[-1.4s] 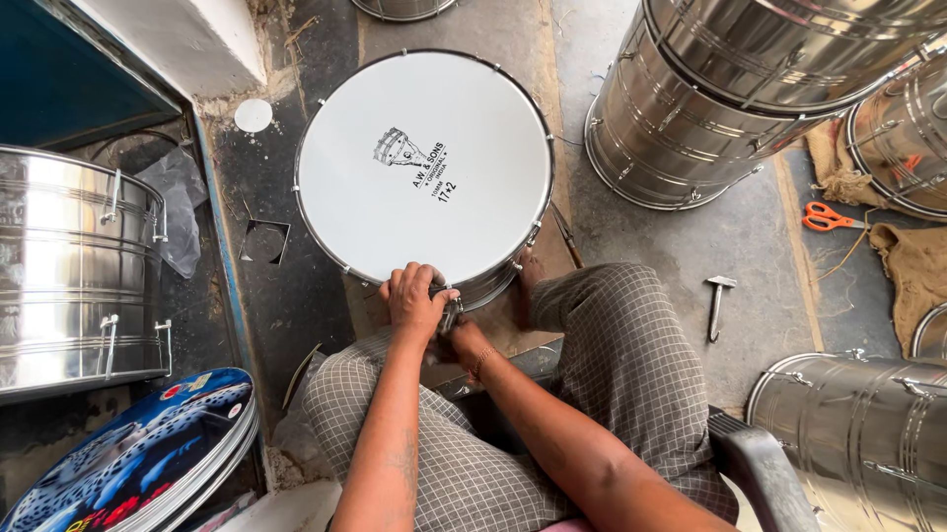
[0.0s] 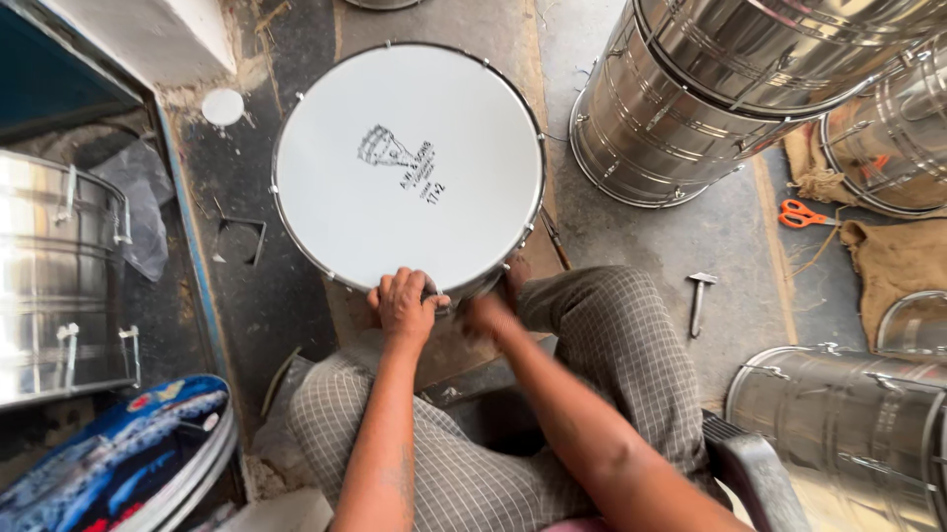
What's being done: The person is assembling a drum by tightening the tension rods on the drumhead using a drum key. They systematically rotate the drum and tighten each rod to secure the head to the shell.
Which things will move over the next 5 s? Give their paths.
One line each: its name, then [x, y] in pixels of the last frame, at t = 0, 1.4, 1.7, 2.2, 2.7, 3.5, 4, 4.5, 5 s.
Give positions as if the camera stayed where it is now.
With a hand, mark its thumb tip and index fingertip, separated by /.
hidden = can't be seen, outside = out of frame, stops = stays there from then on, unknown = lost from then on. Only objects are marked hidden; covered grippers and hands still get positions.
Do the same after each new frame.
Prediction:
left hand: [448, 296]/[429, 289] [448, 293]/[429, 288] [448, 293]/[429, 288] [448, 292]/[429, 286] [449, 294]/[430, 288] [453, 289]/[430, 275] [468, 272]/[448, 259] [472, 282]/[443, 265] [460, 297]/[433, 285]
right hand: [455, 315]/[457, 310] [437, 337]/[438, 351] [424, 304]/[411, 307] [479, 324]/[480, 329] [420, 312]/[420, 308] [429, 317]/[422, 318] [481, 273]/[485, 275] [467, 326]/[468, 334] [418, 318]/[415, 308]

